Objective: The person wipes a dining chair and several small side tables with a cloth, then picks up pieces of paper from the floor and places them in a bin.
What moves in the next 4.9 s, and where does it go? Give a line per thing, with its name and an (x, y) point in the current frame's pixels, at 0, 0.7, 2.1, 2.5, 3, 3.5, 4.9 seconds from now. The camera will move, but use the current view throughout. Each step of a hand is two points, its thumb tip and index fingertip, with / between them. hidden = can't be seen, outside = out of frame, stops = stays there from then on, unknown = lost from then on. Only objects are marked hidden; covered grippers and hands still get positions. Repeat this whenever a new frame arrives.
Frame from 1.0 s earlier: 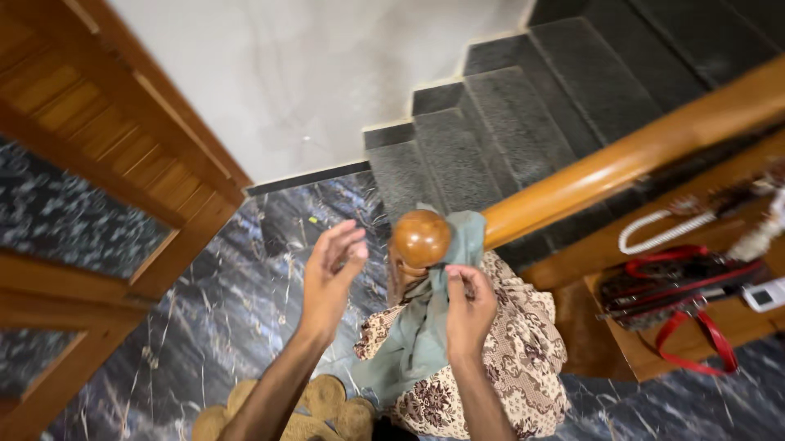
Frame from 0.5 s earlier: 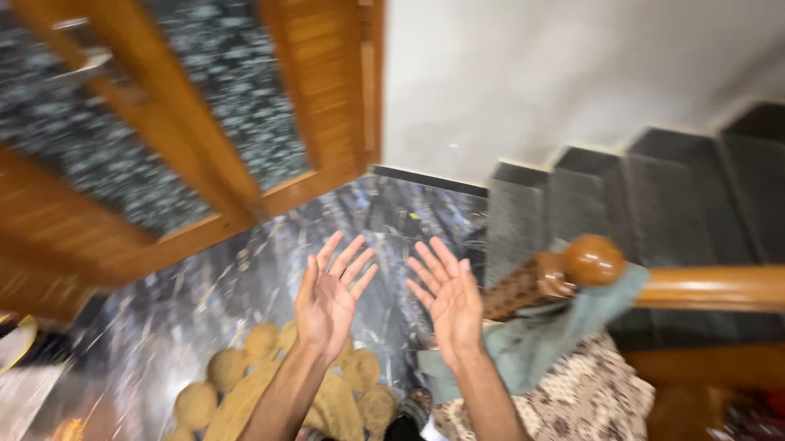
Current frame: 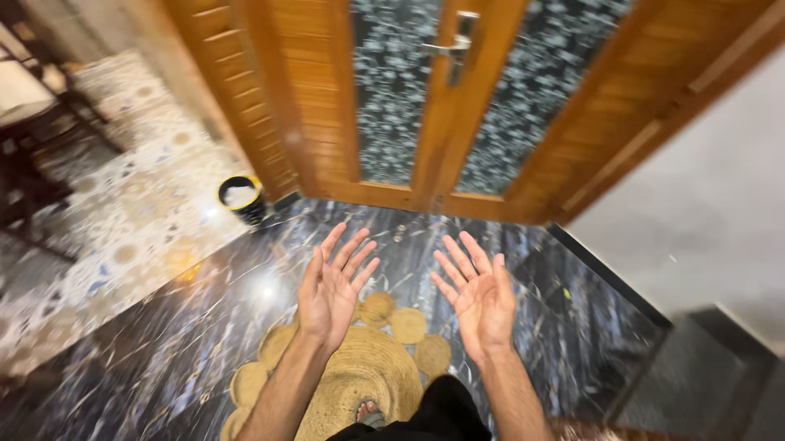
left hand: (315, 246)/(344, 224) (53, 173)/(87, 149) outside outside outside outside outside
right hand: (502, 255)/(462, 235) (194, 94)/(173, 107) outside outside outside outside outside

